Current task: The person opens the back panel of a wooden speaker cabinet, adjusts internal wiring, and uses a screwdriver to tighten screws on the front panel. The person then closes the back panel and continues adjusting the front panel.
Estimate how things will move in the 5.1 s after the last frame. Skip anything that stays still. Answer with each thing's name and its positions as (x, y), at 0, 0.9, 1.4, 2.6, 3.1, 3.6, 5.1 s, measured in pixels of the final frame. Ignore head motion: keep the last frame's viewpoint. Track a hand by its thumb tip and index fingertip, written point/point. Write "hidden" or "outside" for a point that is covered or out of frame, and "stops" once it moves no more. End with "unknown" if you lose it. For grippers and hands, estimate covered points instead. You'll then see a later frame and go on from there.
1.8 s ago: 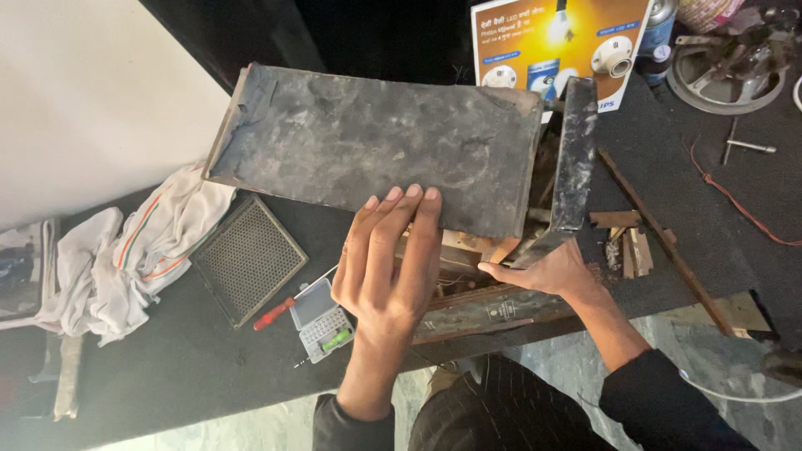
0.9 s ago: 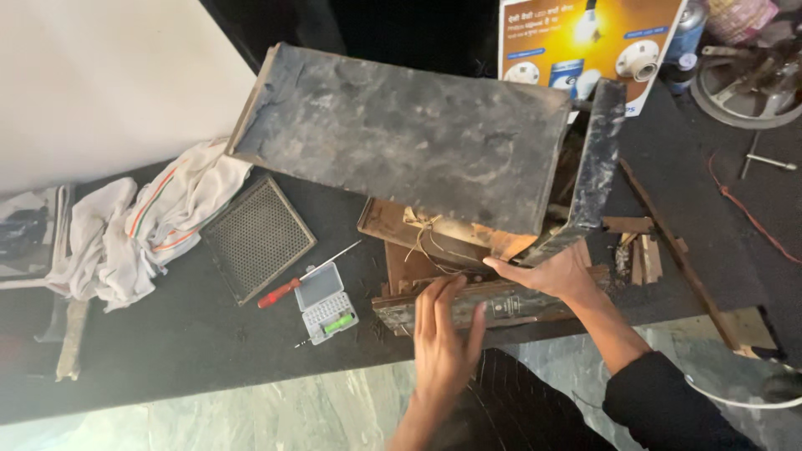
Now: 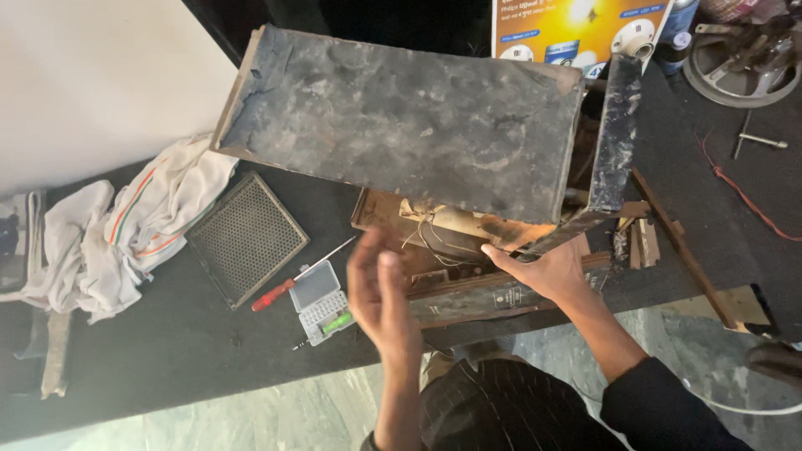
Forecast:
wooden speaker cabinet: (439, 160) (452, 138) (447, 119) (430, 115) (467, 123) (499, 132) (456, 126)
dusty black control panel with wooden edge: (495, 298) (495, 298) (495, 298) (495, 298) (495, 298) (495, 298) (511, 292)
left hand: (387, 256)/(372, 231) (444, 151)/(458, 97) (441, 90)/(452, 63) (412, 77)/(417, 73) (505, 92)/(530, 74) (539, 118)/(568, 83) (425, 311)/(421, 289)
right hand: (487, 253)/(504, 232) (505, 227)/(533, 194) (499, 215)/(551, 173) (544, 152)/(581, 84) (575, 181)/(619, 127) (568, 168)/(667, 76) (536, 85)/(549, 50)

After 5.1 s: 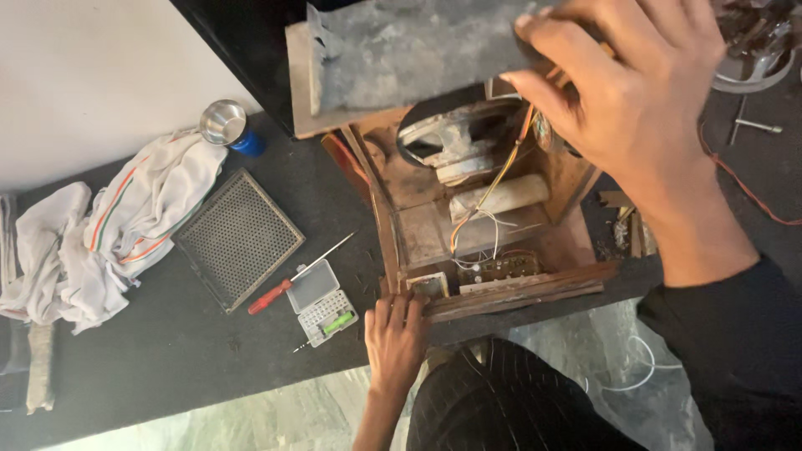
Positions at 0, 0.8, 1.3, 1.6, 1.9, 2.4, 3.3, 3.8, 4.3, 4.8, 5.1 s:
wooden speaker cabinet: (457, 132) (459, 123) (476, 111) stops
dusty black control panel with wooden edge: (508, 294) (508, 301) (496, 298) (507, 301) (500, 294) (491, 289) stops
left hand: (425, 319)/(420, 297) (432, 319)/(422, 294) (429, 302)/(427, 275) (434, 307)/(419, 280) (428, 299)/(382, 282) (389, 293)/(364, 296) (433, 289)/(437, 277) (412, 288)/(416, 275) (434, 276)/(433, 262) (470, 226)/(460, 222) (475, 236)/(465, 234)
right hand: (544, 92)/(560, 56) (514, 72)/(527, 1) (533, 258)/(562, 218) (580, 246)/(627, 223) (589, 234)/(608, 216) (594, 236)/(592, 234) (583, 252)/(594, 230) (499, 306)/(498, 288) (533, 258)/(549, 231) (588, 241)/(605, 224) (602, 242)/(603, 228)

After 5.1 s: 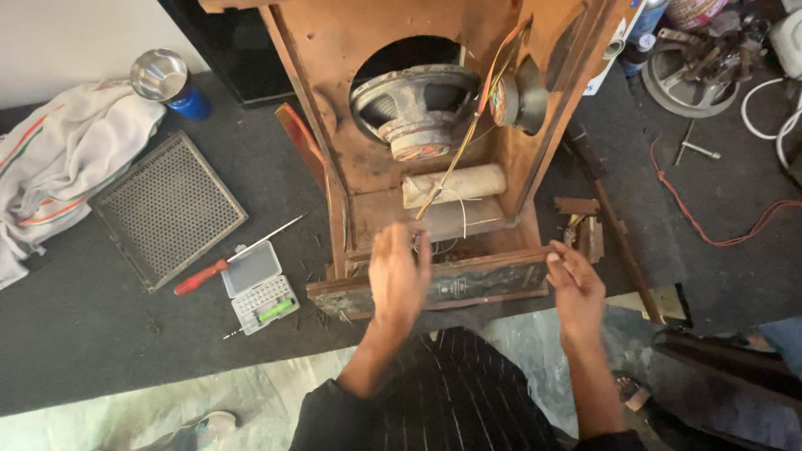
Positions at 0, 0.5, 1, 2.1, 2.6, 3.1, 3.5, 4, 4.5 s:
left hand: (426, 238)/(416, 235) (457, 277)/(457, 267) (452, 263)/(451, 253) (433, 256)/(428, 248) (484, 283)/(486, 269) (476, 282)/(479, 266) (449, 274)/(447, 260) (451, 268)/(443, 252) (427, 284)/(427, 271)
right hand: (551, 258)/(552, 245) (561, 261)/(556, 248) (562, 257)/(554, 246) (556, 252)/(555, 240) (558, 238)/(557, 231) (576, 253)/(560, 246) (576, 244)/(562, 239) (537, 261)/(539, 239) (492, 221)/(481, 226)

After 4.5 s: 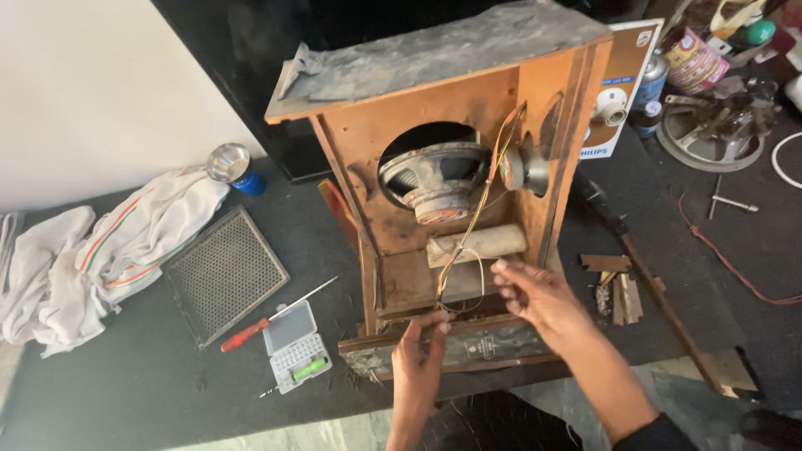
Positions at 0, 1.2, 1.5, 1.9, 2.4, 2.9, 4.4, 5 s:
left hand: (443, 328)/(443, 316) (437, 280)/(429, 277) (435, 279)/(431, 273) (392, 317)/(386, 304) (423, 326)/(425, 312) (431, 329)/(427, 311) (375, 304)/(380, 292) (376, 305)/(386, 297)
right hand: (500, 267)/(491, 273) (527, 271)/(522, 260) (514, 307)/(511, 293) (565, 300)/(569, 281) (572, 310)/(573, 290) (570, 319)/(571, 295) (560, 326)/(589, 313) (508, 369)/(535, 351)

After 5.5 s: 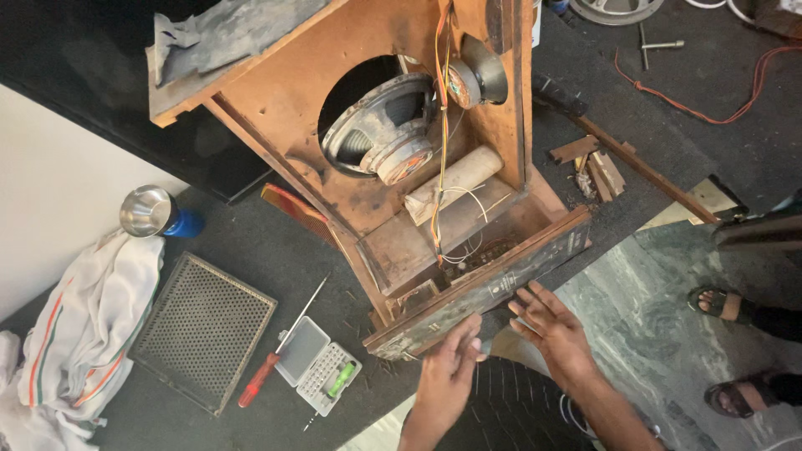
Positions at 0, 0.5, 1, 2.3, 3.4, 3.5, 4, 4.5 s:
left hand: (474, 340)/(475, 317) (485, 359)/(468, 320) (490, 356)/(478, 321) (425, 333)/(432, 319) (468, 339)/(474, 326) (473, 343)/(480, 330) (362, 325)/(367, 312) (297, 355)/(280, 339)
right hand: (531, 309)/(529, 286) (534, 313)/(533, 285) (547, 301)/(535, 307) (532, 297)/(533, 291) (512, 298)/(507, 300) (511, 298)/(503, 305) (433, 345)/(424, 347) (327, 315)/(325, 295)

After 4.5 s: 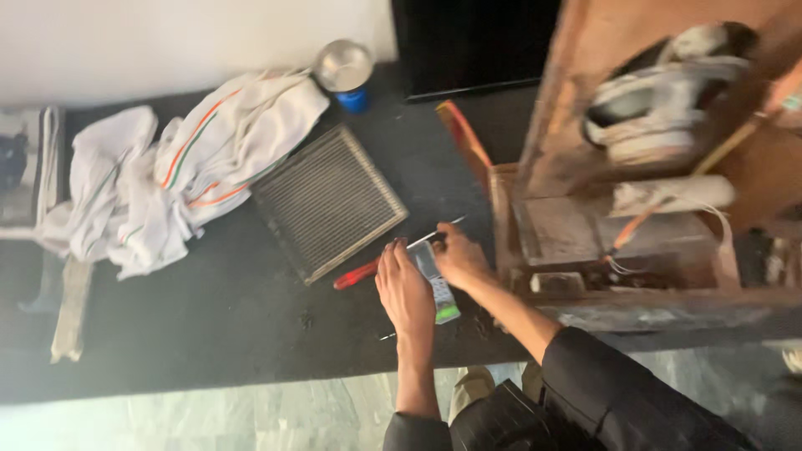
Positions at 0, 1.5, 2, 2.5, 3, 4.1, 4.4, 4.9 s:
red-handled screwdriver: (386, 259) (691, 426) outside outside outside outside outside (712, 446)
left hand: (409, 264)/(402, 241) (696, 435)/(682, 417) (687, 371)/(681, 360) (681, 351)/(674, 351) (683, 351)/(674, 351) (684, 354)/(668, 326) (681, 351)/(668, 324) (679, 350)/(668, 323)
right hand: (437, 245)/(441, 227) (694, 393)/(650, 385) outside/(683, 445) outside/(696, 446) outside/(694, 444) outside/(684, 444) outside outside/(679, 446)

